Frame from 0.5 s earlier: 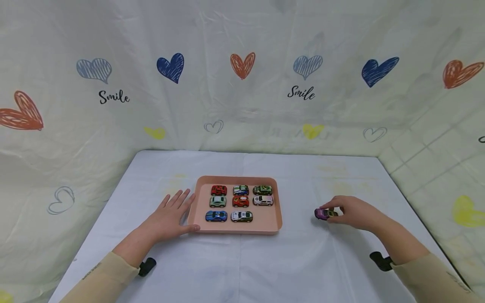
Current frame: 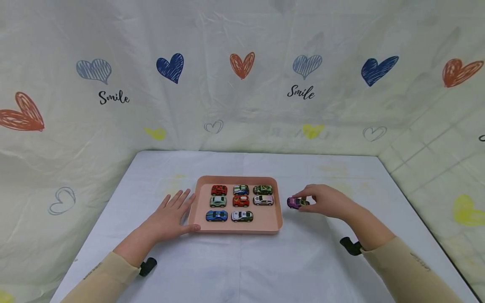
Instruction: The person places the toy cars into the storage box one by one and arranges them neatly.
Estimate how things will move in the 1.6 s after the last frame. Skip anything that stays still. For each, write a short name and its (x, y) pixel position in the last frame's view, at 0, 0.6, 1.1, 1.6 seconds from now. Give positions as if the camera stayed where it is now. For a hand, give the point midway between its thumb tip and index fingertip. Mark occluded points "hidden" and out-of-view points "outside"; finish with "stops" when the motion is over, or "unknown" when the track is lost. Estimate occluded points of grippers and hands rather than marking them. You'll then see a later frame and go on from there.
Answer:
purple toy car: (298, 203) (269, 201) (266, 212) (265, 214)
right hand: (302, 207) (275, 206) (271, 216) (271, 219)

